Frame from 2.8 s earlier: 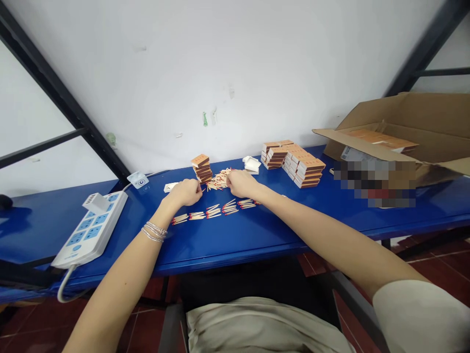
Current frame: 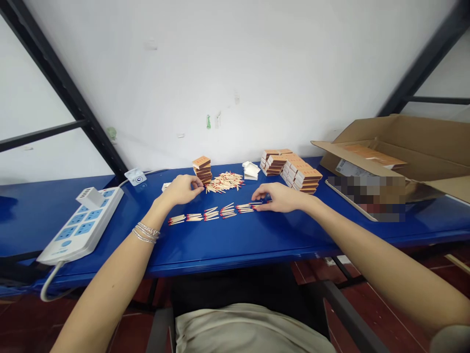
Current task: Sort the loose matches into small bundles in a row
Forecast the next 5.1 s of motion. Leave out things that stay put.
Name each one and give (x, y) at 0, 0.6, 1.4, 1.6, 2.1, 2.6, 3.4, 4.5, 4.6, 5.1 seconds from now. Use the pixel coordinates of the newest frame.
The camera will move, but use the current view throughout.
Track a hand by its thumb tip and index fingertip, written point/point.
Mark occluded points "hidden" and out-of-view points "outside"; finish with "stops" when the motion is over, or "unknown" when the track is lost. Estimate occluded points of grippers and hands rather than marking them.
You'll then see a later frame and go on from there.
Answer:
left hand: (202, 189)/(202, 189) (202, 190)/(203, 190) (205, 195)/(207, 195) (206, 196)/(206, 200) (207, 196)/(205, 200) (199, 192)/(200, 194) (198, 172)/(186, 159) (203, 170)/(195, 157) (205, 173)/(195, 158) (206, 176)/(197, 162)

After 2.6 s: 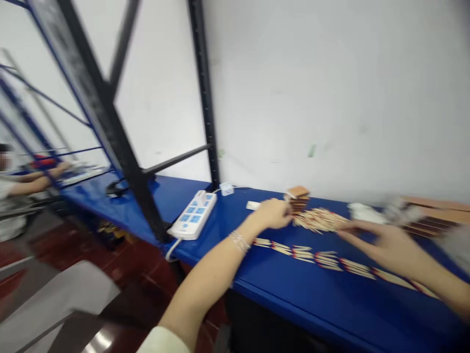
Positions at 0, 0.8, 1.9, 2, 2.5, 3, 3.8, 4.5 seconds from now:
left hand: (292, 219)/(291, 221) (297, 197)/(285, 181) (301, 197)/(293, 181) (303, 200)/(292, 182) (301, 203)/(292, 186) (302, 214)/(291, 191) (298, 210)/(288, 192) (265, 208)/(260, 199)
right hand: (341, 237)/(338, 238) (354, 224)/(348, 223) (351, 226)/(344, 224) (351, 225)/(345, 224) (349, 226)/(344, 225) (349, 227)/(343, 225) (348, 223)/(345, 221) (332, 219)/(323, 211)

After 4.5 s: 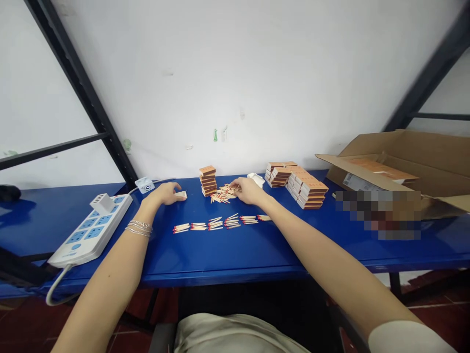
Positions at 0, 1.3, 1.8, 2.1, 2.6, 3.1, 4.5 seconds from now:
small white matchbox tray: (181, 195) (192, 193) stops
left hand: (185, 198)/(181, 191) (194, 193)/(189, 187) (193, 194)/(189, 187) (193, 195)/(189, 187) (193, 197)/(190, 189) (193, 198)/(191, 190) (179, 188)/(185, 181)
right hand: (235, 193)/(230, 188) (237, 179)/(231, 176) (233, 181)/(230, 178) (235, 181)/(230, 177) (235, 184)/(232, 182) (237, 184)/(232, 183) (233, 192)/(225, 185)

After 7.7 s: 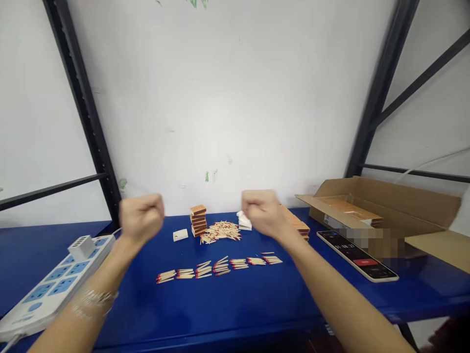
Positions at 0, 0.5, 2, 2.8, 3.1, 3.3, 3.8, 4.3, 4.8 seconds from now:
right hand: (244, 207)/(236, 213) (225, 235)/(226, 223) (227, 226)/(224, 227) (215, 235)/(212, 236) (211, 237)/(211, 240) (210, 240)/(213, 243) (213, 238)/(213, 242) stops

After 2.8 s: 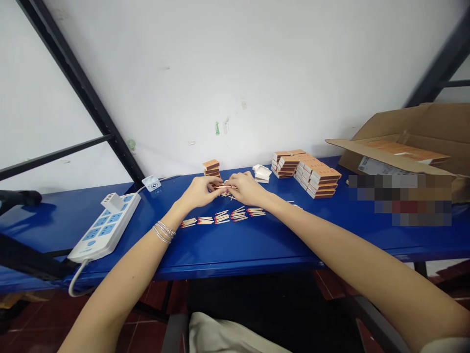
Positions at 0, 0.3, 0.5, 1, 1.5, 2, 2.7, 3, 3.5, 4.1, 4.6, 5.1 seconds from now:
small bunch of matches: (222, 185) (222, 187) (220, 188) (221, 188) (220, 187) (217, 186) (188, 198) (190, 200) (200, 197) stops
red-tipped match: hidden hidden hidden hidden hidden hidden hidden hidden hidden (211, 198) (202, 214) hidden
left hand: (225, 192)/(223, 184) (223, 189)/(223, 189) (224, 191)/(223, 192) (221, 191)/(220, 192) (223, 190)/(220, 191) (219, 190)/(218, 192) (186, 201)/(188, 201) (188, 205)/(190, 204) (198, 198)/(200, 197) (201, 197)/(202, 198) stops
right hand: (227, 187)/(224, 189) (223, 189)/(223, 192) (222, 191)/(225, 195) (225, 190)/(226, 194) (225, 188)/(225, 192) (227, 188)/(225, 193) (194, 212)/(189, 213) (194, 216)/(191, 219) (205, 198)/(205, 200) (214, 196)/(212, 194) (208, 213)/(205, 215) (211, 206)/(207, 208)

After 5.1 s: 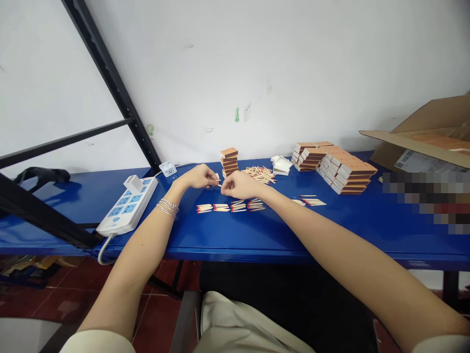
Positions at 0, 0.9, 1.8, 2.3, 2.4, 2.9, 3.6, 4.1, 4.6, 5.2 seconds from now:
small bunch of matches: (219, 184) (221, 180) (227, 181) (231, 175) (232, 177) (231, 179) (244, 181) (239, 180) stops
red-tipped match: (222, 186) (236, 194) hidden hidden hidden hidden hidden hidden hidden hidden
red-tipped match: hidden hidden hidden (248, 185) (250, 191) (254, 198) hidden hidden hidden hidden
red-tipped match: hidden hidden hidden hidden hidden hidden (253, 190) (271, 196) hidden hidden
left hand: (218, 186)/(218, 186) (220, 183)/(219, 182) (230, 184)/(230, 184) (231, 178)/(231, 179) (232, 180)/(231, 180) (233, 182)/(231, 182) (247, 187)/(247, 178) (240, 185)/(239, 181) stops
right hand: (227, 194)/(223, 195) (243, 194)/(242, 195) (230, 186)/(230, 183) (250, 188)/(249, 185) (251, 191)/(250, 190) (258, 197)/(254, 199) (259, 190)/(259, 190) (278, 197)/(273, 197) (250, 190)/(255, 189) (262, 175)/(258, 174)

